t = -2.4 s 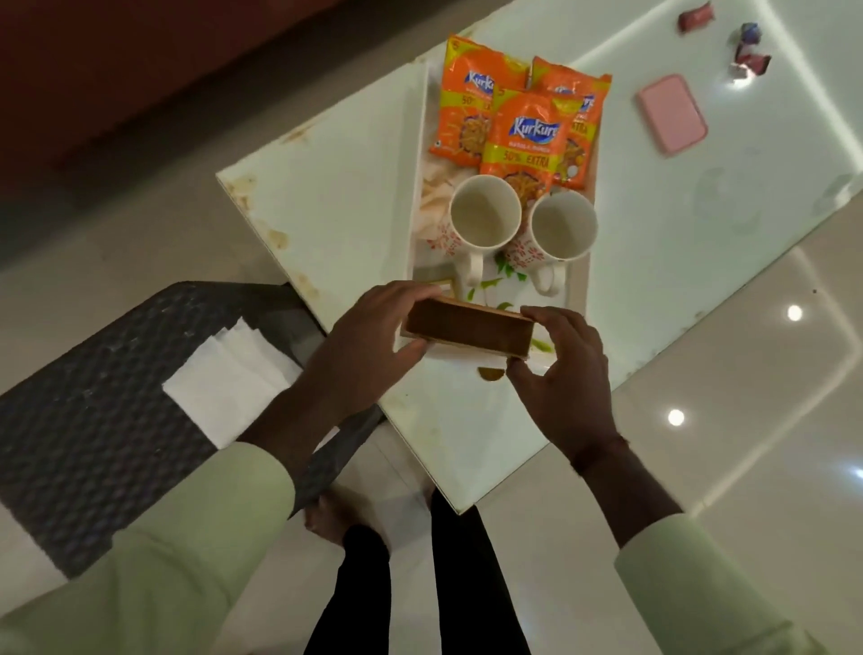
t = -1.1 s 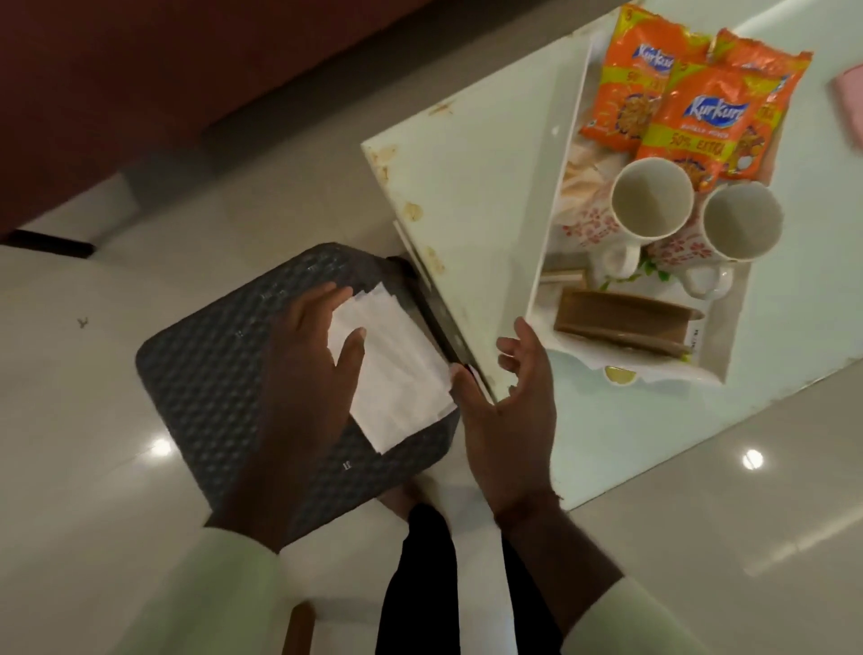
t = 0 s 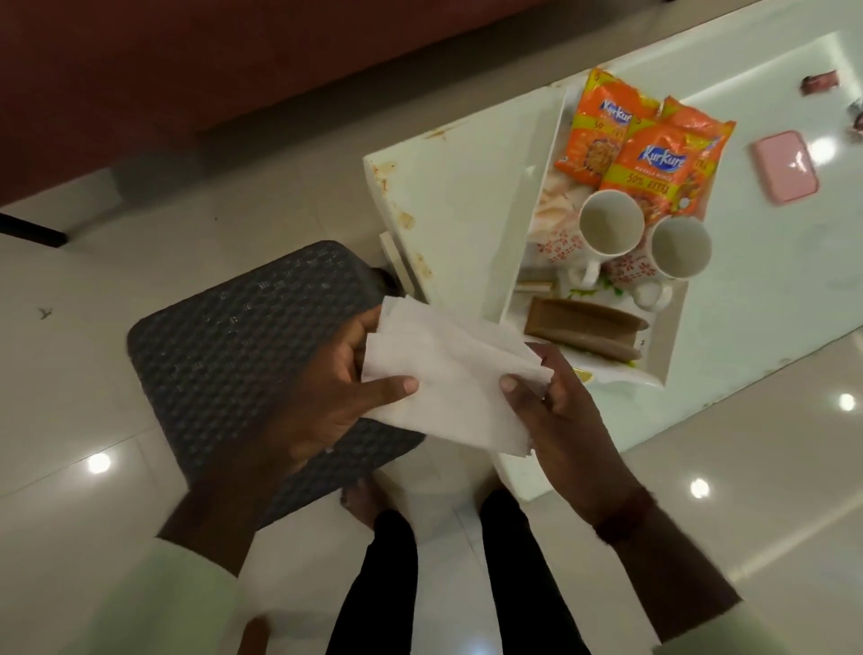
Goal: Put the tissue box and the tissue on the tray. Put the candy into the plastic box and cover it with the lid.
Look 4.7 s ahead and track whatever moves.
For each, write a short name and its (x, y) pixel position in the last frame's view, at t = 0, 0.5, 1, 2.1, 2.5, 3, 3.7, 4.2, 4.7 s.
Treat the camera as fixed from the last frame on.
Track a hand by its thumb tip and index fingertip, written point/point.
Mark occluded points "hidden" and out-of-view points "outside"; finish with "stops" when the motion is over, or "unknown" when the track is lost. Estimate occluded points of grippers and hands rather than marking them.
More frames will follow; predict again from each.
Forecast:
white paper tissues: (456, 374) (615, 395) (649, 350) (624, 332) stops
left hand: (415, 384)/(398, 317) (543, 385)/(572, 381) (590, 334)/(618, 329) (541, 323)/(534, 303) (730, 381)/(697, 292) outside outside (823, 337)/(710, 341) (616, 356)/(578, 369)
right hand: (502, 376)/(501, 349) (693, 409)/(684, 407) (708, 328)/(708, 352) (713, 335)/(691, 339) (782, 383)/(835, 301) outside outside outside (718, 72)/(695, 102)

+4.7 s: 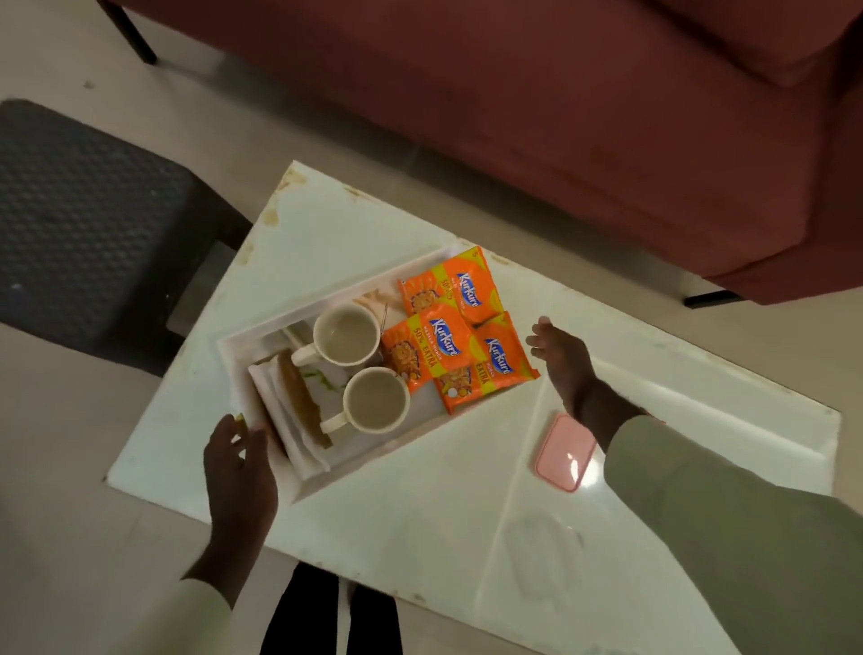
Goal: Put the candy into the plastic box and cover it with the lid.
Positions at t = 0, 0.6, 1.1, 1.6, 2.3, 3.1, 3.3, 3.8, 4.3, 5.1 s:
left hand: (255, 428)/(234, 415) (241, 417)/(243, 410) (234, 345)/(240, 339) (261, 295)/(263, 290) (236, 328)/(222, 292) outside/(382, 554) outside/(443, 569) outside/(658, 617) outside/(718, 623) (598, 633)/(554, 523)
right hand: (541, 324)/(529, 337) (504, 299)/(482, 320) (524, 365)/(506, 373) (519, 412)/(500, 411) (507, 445)/(546, 435) outside outside outside outside (625, 483)/(679, 453)

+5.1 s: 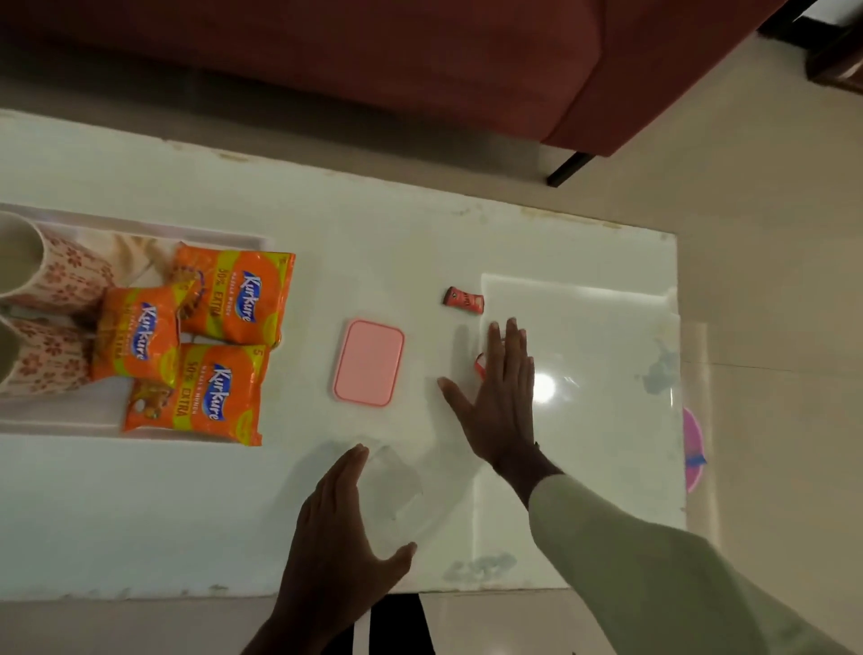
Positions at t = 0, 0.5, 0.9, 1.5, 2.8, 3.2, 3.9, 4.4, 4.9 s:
wrapped candies: (471, 324) (458, 381) (446, 437) (383, 485) (383, 485) hidden hidden hidden hidden
clear plastic box: (395, 489) (397, 464) (392, 464) (391, 474) (381, 470) (362, 478) (400, 475) (388, 479) (392, 481)
pink plastic lid: (368, 362) (368, 362) (368, 362) (368, 362) (399, 433) (397, 470) (398, 473) (388, 479) (391, 478)
left hand: (424, 554)/(362, 449) (414, 530)/(380, 426) (406, 533)/(379, 425) (404, 528)/(378, 429) (391, 526)/(372, 418) (392, 525)/(374, 421) (369, 427)/(368, 419) (368, 430)/(367, 430) (355, 513)/(350, 512)
right hand: (443, 378)/(497, 325) (446, 313)/(453, 323) (437, 395)/(430, 433) (444, 415)/(409, 447) (415, 458)/(394, 434) (399, 503)/(376, 478) (428, 427)/(425, 421) (423, 413)/(423, 440) (414, 508)/(421, 514)

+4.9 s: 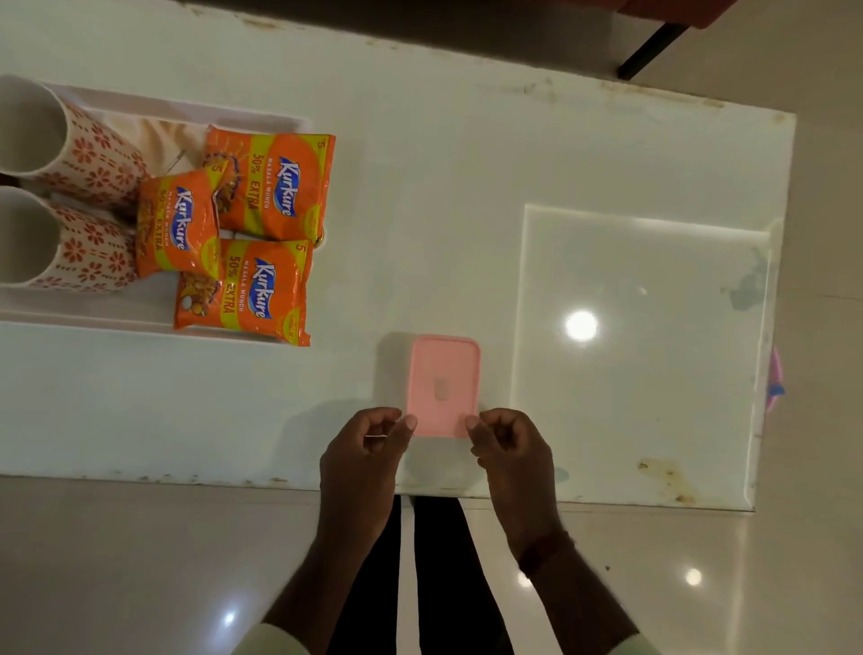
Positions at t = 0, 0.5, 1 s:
clear plastic box: (442, 392) (433, 373) (375, 299)
pink plastic lid: (444, 386) (433, 369) (375, 294)
left hand: (408, 417)/(402, 416) (398, 395)/(398, 401) (337, 318)/(338, 327)
right hand: (468, 416)/(476, 422) (456, 401)/(456, 405) (401, 326)/(400, 334)

